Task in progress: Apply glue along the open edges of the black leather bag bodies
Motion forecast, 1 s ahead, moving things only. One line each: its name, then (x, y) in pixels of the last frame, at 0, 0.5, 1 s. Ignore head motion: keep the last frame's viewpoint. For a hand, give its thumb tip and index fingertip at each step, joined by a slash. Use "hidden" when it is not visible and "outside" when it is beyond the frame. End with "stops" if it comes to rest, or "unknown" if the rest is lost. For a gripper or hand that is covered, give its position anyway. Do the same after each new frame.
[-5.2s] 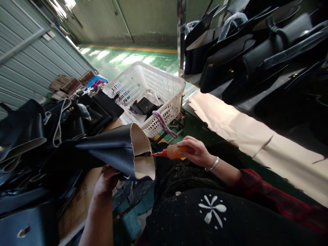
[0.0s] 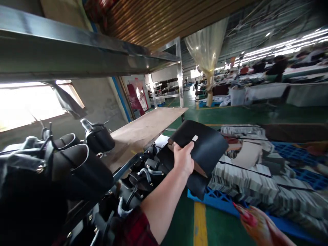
glue bottle with red nozzle: hidden (211, 183) (209, 160)
black leather bag body: (197, 150) (196, 121) (196, 115)
left hand: (195, 143)/(185, 138) (198, 111)/(189, 109) (199, 102)/(191, 99)

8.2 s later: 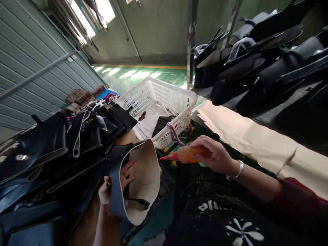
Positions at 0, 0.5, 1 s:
glue bottle with red nozzle: (189, 155) (178, 149) (179, 155)
left hand: (105, 176)/(121, 166) (107, 174)/(128, 161) (108, 174)/(129, 161)
right hand: (193, 153)/(192, 147) (182, 149)/(179, 146) (183, 154)/(180, 151)

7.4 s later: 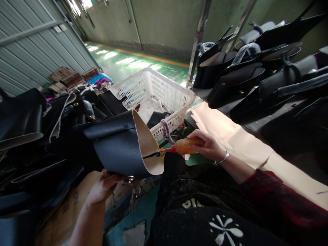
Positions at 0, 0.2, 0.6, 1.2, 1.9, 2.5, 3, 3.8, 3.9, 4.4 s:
glue bottle with red nozzle: (185, 146) (185, 150) (184, 149) (187, 146) (184, 146) (187, 157) (180, 152) (181, 156) (180, 151) (183, 155)
black leather bag body: (124, 145) (124, 145) (123, 145) (123, 144) (113, 144) (121, 155) (127, 162) (126, 164) (125, 164) (127, 169)
right hand: (187, 147)/(188, 141) (188, 150)/(189, 143) (188, 149)/(188, 143) (189, 147)/(190, 140) (187, 144)/(189, 138) (192, 157)/(192, 149) (184, 152)/(185, 145) (183, 155)/(183, 149) (183, 152)/(183, 145) (185, 154)/(186, 148)

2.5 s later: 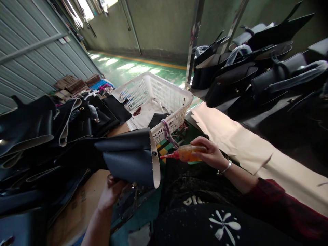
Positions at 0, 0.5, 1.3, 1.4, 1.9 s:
glue bottle with red nozzle: (187, 154) (180, 149) (181, 154) (180, 149) (183, 153)
black leather bag body: (125, 153) (130, 161) (129, 163) (128, 162) (130, 167)
right hand: (191, 153)/(191, 146) (183, 149)/(184, 143) (183, 153)/(183, 147) (183, 149)/(183, 143) (185, 151)/(186, 146)

